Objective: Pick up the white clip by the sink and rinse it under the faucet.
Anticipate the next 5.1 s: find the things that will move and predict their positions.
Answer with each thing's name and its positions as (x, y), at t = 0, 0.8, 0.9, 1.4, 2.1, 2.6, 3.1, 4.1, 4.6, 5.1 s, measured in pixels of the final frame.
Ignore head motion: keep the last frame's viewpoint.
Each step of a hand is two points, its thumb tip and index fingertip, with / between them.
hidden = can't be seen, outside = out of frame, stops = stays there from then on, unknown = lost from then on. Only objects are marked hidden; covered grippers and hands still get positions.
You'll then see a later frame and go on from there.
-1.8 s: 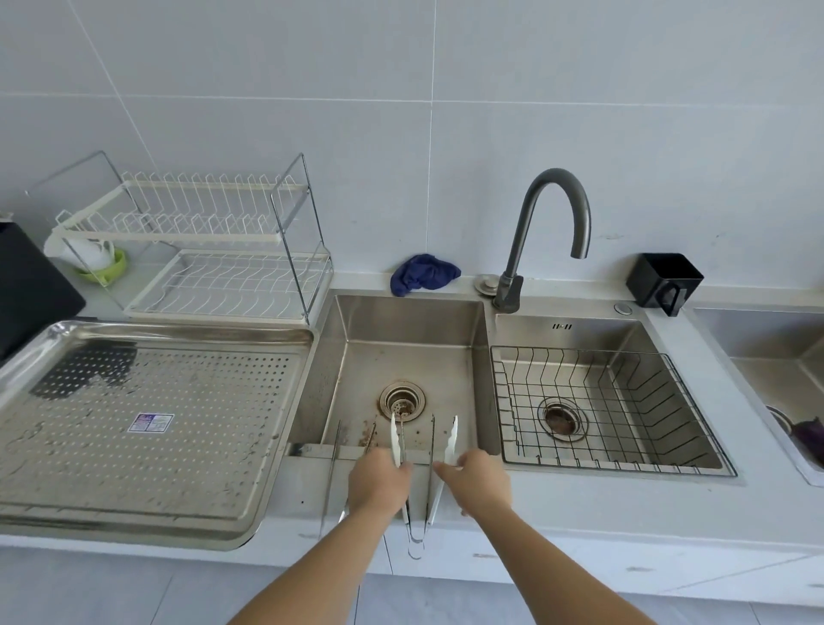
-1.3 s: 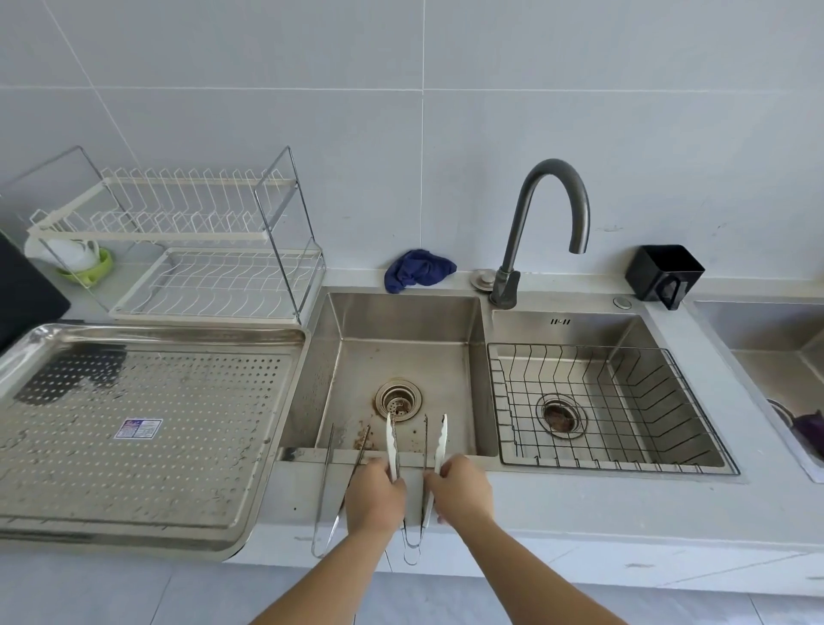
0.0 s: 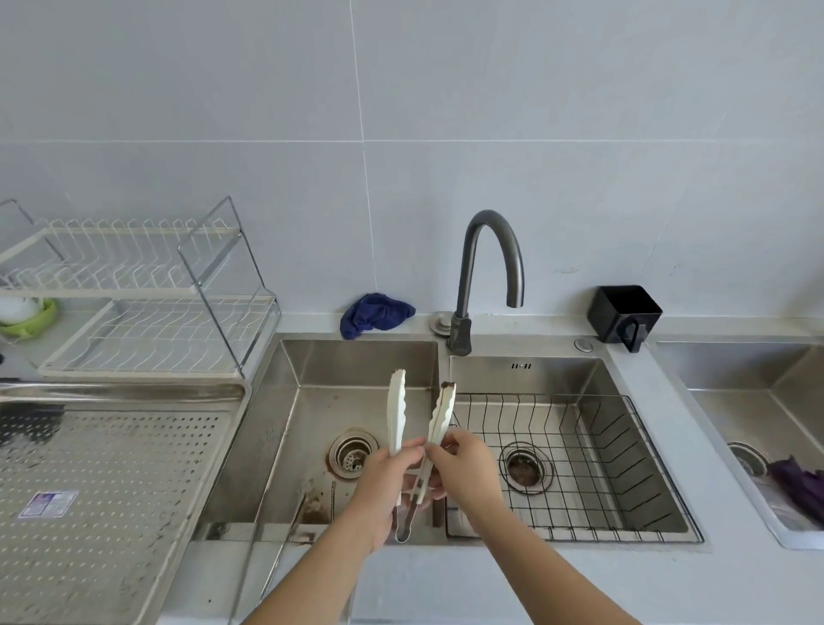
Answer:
white tongs: (415, 445) (403, 400) (404, 398) (410, 390) (430, 404) (452, 402) (459, 400) (458, 396) stops
left hand: (423, 452)/(432, 444) (413, 401)/(424, 405) (415, 399)/(425, 404) (421, 392)/(429, 397) (438, 409)/(443, 411) (452, 424)/(450, 433) (466, 413)/(457, 428) (457, 409)/(447, 426) (459, 409)/(445, 424) (458, 402)/(450, 419)
right hand: (430, 445)/(434, 458) (462, 316)/(463, 330) (462, 318)/(464, 331) (464, 326)/(466, 333) (474, 364)/(463, 371) (474, 386)/(464, 389) (484, 396)/(471, 401) (489, 395)/(477, 402) (486, 388)/(477, 392) (480, 391)/(472, 392)

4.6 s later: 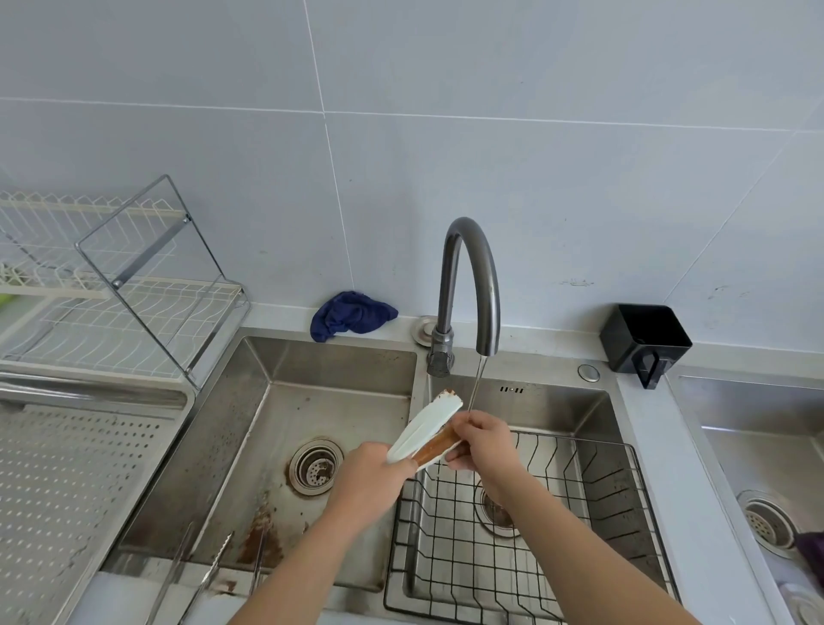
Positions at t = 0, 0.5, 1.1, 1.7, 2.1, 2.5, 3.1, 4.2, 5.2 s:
white tongs: (416, 439) (414, 437) (422, 429) (416, 432) (424, 431) (430, 419) (428, 438) (435, 459) (428, 446)
left hand: (412, 461)/(391, 480) (413, 450)/(399, 474) (421, 448)/(400, 463) (420, 444)/(425, 454) (428, 440)/(432, 448) (426, 430)/(433, 437) (422, 455)/(433, 470) (436, 479)/(451, 493) (432, 498)/(434, 480)
right hand: (457, 426)/(446, 431) (450, 428)/(440, 429) (439, 440)/(444, 428) (454, 419)/(449, 409) (445, 404)/(446, 401) (443, 400)/(446, 392) (478, 382)/(466, 395) (450, 400)/(440, 396) (463, 403)/(460, 420)

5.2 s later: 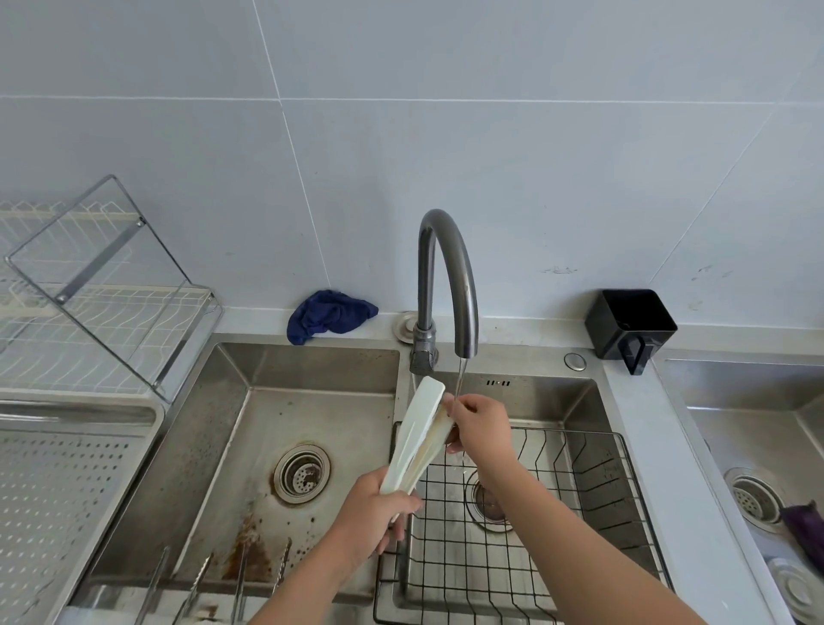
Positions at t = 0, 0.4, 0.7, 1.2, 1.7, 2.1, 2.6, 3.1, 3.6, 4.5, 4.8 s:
white tongs: (412, 451) (410, 442) (408, 445) (413, 444) (408, 444) (404, 449) (405, 447) (418, 435) (412, 418) (425, 418) (432, 417)
left hand: (418, 507)/(420, 486) (412, 490)/(419, 461) (408, 467)/(420, 460) (405, 452)/(415, 468) (395, 459)/(394, 481) (392, 457)/(382, 492) (396, 449)/(397, 477) (407, 433)/(418, 457) (403, 427)/(418, 438) (404, 421)/(418, 446) (439, 436)/(440, 454)
right hand: (447, 403)/(445, 421) (448, 412)/(440, 406) (450, 416)/(440, 417) (459, 407)/(444, 419) (458, 430)/(435, 430) (449, 443)/(428, 433) (452, 416)/(437, 425) (433, 412)/(433, 408) (422, 428)/(422, 430) (438, 390)/(446, 387) (438, 366)/(443, 393)

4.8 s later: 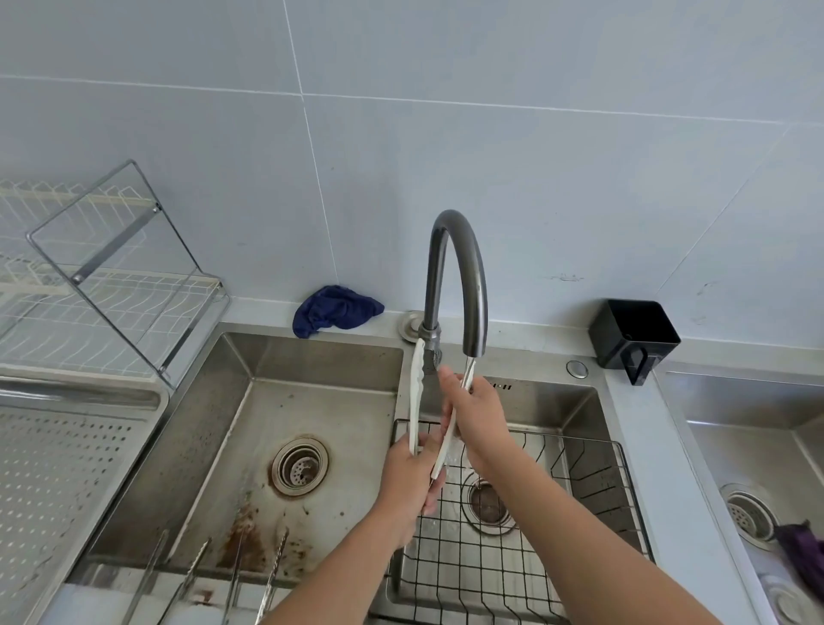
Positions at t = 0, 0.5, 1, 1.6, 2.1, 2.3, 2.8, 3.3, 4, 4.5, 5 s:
white tongs: (434, 415) (434, 435) (433, 467) (434, 482) (441, 487) (434, 484) (434, 481) (440, 447) (437, 455) (431, 435) (429, 407)
left hand: (440, 434)/(440, 453) (411, 429)/(431, 484) (403, 464)/(418, 510) (405, 470)/(413, 518) (407, 472)/(412, 523) (399, 470)/(406, 518) (401, 471)/(407, 519) (403, 447)/(436, 478) (402, 502)/(400, 440) (423, 480)/(427, 466) (441, 430)/(445, 433)
right hand: (443, 366)/(447, 392) (472, 357)/(450, 370) (477, 372)/(460, 379) (440, 435)/(435, 431) (452, 440)/(442, 442) (437, 427)/(433, 434) (445, 427)/(440, 435) (470, 416)/(463, 410) (448, 407)/(444, 405) (457, 398)/(450, 401) (449, 383)/(445, 370)

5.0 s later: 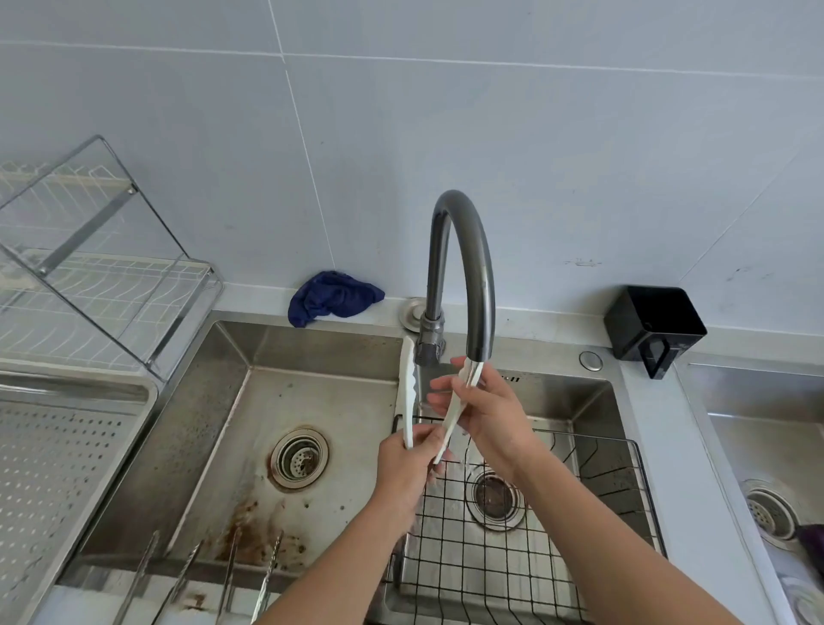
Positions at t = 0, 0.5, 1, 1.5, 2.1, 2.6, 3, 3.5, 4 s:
white tongs: (431, 406) (447, 404) (444, 409) (470, 420) (466, 440) (458, 433) (460, 428) (453, 418) (461, 393)
left hand: (444, 430)/(448, 433) (454, 454)/(454, 435) (453, 424)/(463, 477) (451, 427)/(475, 460) (455, 421)/(472, 479) (440, 416)/(459, 483) (444, 384)/(491, 411) (422, 381)/(466, 401) (439, 417)/(453, 405)
right hand: (453, 382)/(448, 367) (458, 391)/(456, 367) (444, 384)/(433, 384) (464, 370)/(457, 396) (472, 365)/(480, 371) (449, 383)/(440, 379) (434, 376)/(448, 375) (455, 420)/(453, 376) (442, 402)/(449, 377)

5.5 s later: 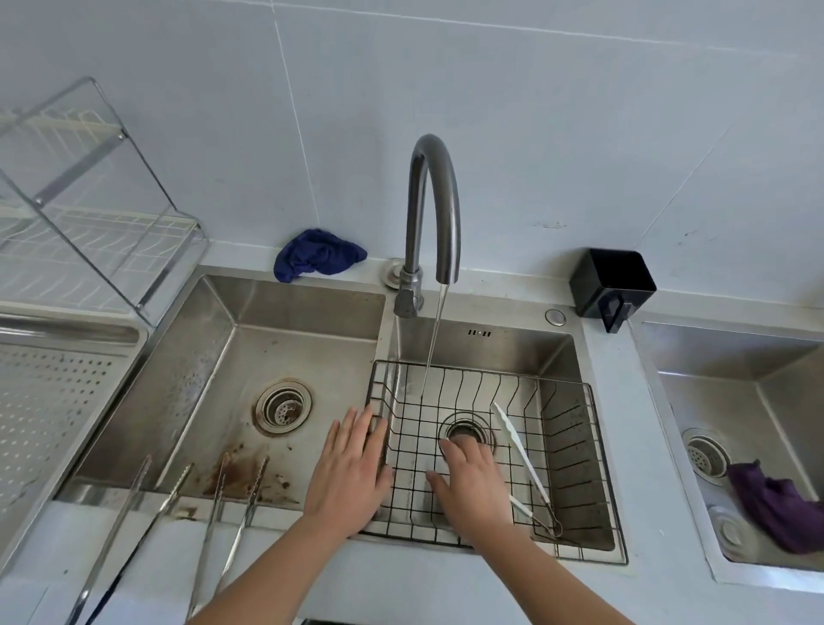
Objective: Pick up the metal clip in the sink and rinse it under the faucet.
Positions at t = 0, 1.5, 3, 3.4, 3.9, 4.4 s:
metal tongs: (221, 541) (234, 502) (402, 398) (403, 399) (399, 399) (395, 402)
left hand: (386, 467)/(381, 421) (262, 502)/(246, 509) (408, 406)/(417, 410) (405, 406)/(405, 421) (400, 406)/(400, 419) (397, 412)/(398, 427)
right hand: (428, 469)/(441, 439) (427, 475)/(439, 446) (428, 349)/(418, 361) (426, 354)/(413, 363) (423, 359)/(411, 369) (421, 371)/(409, 369)

